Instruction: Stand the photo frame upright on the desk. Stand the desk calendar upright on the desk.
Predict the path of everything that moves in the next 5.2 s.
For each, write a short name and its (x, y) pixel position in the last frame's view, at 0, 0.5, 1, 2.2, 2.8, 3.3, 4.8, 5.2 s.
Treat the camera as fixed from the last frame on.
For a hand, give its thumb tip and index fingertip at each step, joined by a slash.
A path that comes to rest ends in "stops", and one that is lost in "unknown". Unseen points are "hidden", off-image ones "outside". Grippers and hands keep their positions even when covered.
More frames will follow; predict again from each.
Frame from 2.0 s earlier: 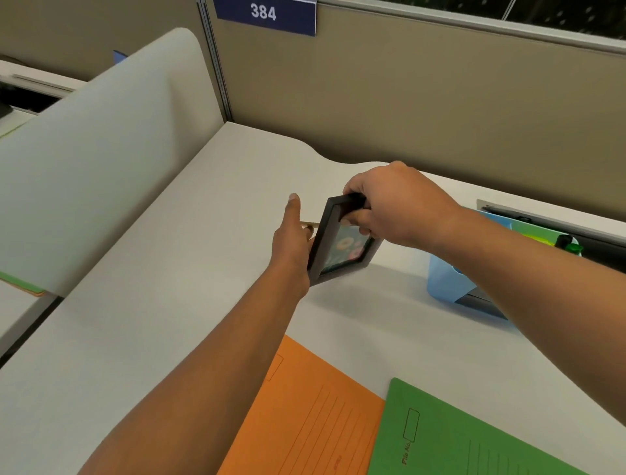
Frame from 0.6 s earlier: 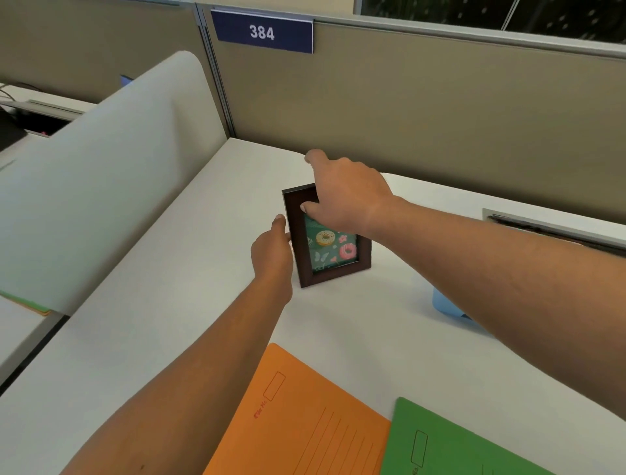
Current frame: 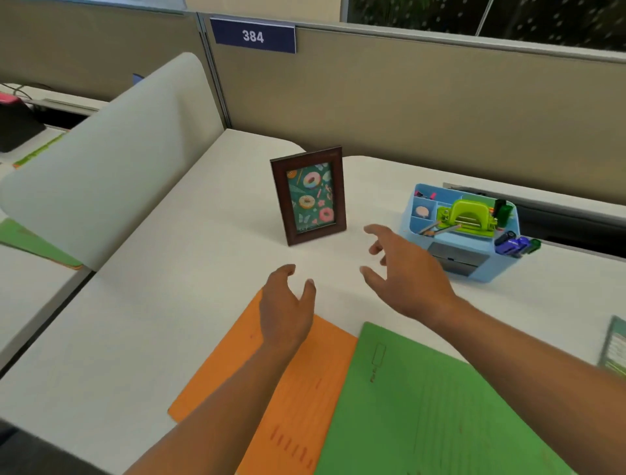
left hand: (308, 279)/(293, 264) (408, 378)/(387, 343) (439, 398)/(404, 353) outside/(625, 384) outside outside outside outside
right hand: (361, 265)/(366, 225) (509, 409)/(526, 365) outside outside outside outside outside outside

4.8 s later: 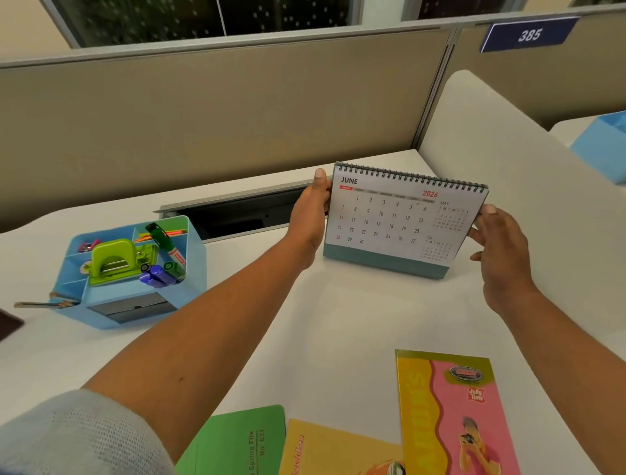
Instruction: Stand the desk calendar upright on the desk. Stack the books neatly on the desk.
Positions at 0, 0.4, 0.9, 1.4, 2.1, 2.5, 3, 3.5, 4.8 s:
yellow-orange notebook: (342, 453) (342, 453) (342, 453) (342, 453) (342, 453) (342, 453) outside (388, 453) (419, 401)
pink and yellow notebook: (455, 421) (455, 421) (455, 421) (455, 421) (459, 444) outside outside stops
left hand: (318, 169)/(348, 183) (324, 177)/(350, 185) (320, 184)/(333, 189) (291, 335)/(271, 311) outside/(261, 462) outside outside outside (351, 379)/(336, 364)
right hand: (490, 205)/(476, 207) (486, 214)/(473, 213) (483, 223)/(482, 222) (450, 334)/(459, 311) (455, 471)/(496, 429) outside/(487, 405) outside/(397, 419) (428, 452)/(447, 419) (439, 351)/(439, 338)

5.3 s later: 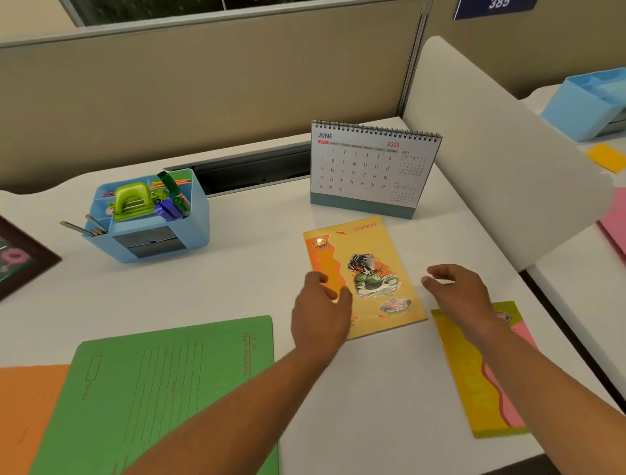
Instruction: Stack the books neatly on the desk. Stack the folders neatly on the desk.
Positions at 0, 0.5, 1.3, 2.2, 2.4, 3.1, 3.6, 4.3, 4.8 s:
pink and yellow notebook: (485, 370) (499, 369) (500, 343) (359, 264) stops
left hand: (345, 283)/(328, 277) (458, 371)/(430, 358) (449, 341)/(460, 348) (328, 283)/(330, 276) (328, 282)/(320, 274) (325, 279)/(318, 276) (326, 278)/(318, 276) (201, 356)/(187, 340) (62, 434)/(47, 419)
right hand: (425, 276)/(427, 269) (522, 356)/(544, 346) (543, 332)/(529, 330) (396, 257)/(392, 253) (389, 263)/(389, 255) (382, 265)/(385, 255) (384, 267)/(385, 256) (307, 320)/(305, 319) (253, 345)/(265, 349)

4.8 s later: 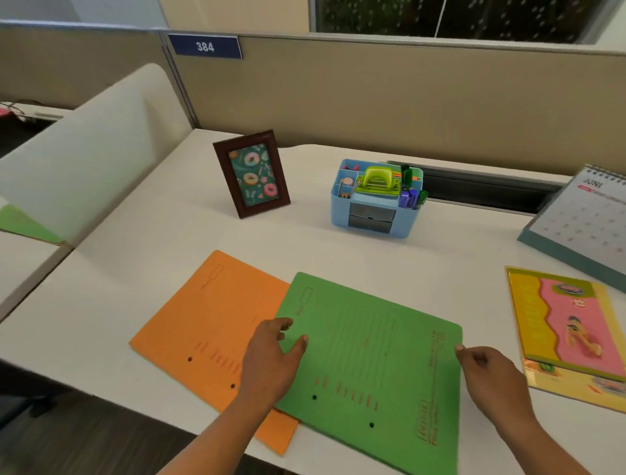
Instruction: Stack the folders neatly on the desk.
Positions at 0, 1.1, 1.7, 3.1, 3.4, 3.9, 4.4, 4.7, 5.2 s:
green folder: (364, 364) (296, 348) (330, 282) (382, 323) stops
left hand: (305, 334)/(291, 317) (227, 309)/(223, 319) (287, 224)/(292, 226) (318, 333)/(313, 322) (317, 334)/(314, 325) (316, 332)/(313, 326) (290, 324)/(285, 316) (216, 343)/(202, 334) (181, 374)/(177, 380)
right hand: (458, 345)/(460, 355) (388, 353)/(389, 365) (408, 275)/(411, 264) (436, 352)/(449, 333) (433, 356)/(442, 335) (431, 351)/(446, 334) (411, 324)/(421, 321) (319, 308)/(321, 294) (280, 310)/(289, 285)

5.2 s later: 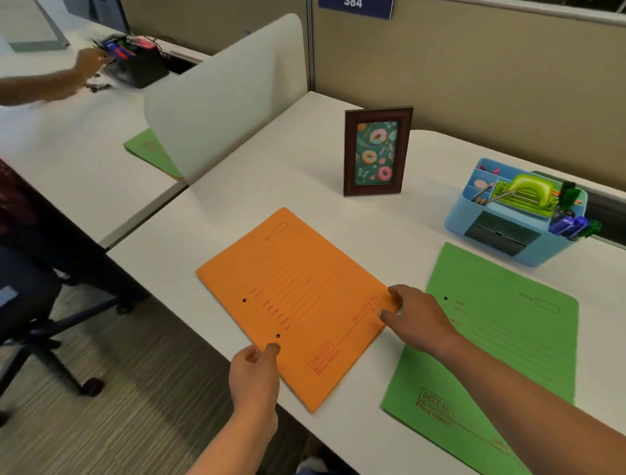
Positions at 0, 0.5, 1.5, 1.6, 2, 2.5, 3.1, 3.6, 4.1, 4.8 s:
orange folder: (298, 299) (294, 272) (556, 380) (552, 387) (525, 375) (511, 365) (491, 356) (477, 347) (472, 349) (472, 348)
left hand: (272, 339)/(264, 342) (271, 308)/(268, 297) (442, 365)/(431, 337) (440, 370)/(432, 343) (434, 352)/(426, 336) (424, 345)/(415, 328) (412, 334)/(406, 317) (401, 326)/(399, 313) (404, 326)/(390, 292) (490, 380)/(464, 331)
right hand: (379, 307)/(390, 283) (384, 299)/(393, 281) (610, 429)/(594, 418) (600, 431)/(585, 423) (563, 422)/(571, 428) (548, 415)/(555, 402) (535, 406)/(562, 383) (522, 398)/(549, 375) (519, 399)/(545, 378) (553, 430)/(575, 396)

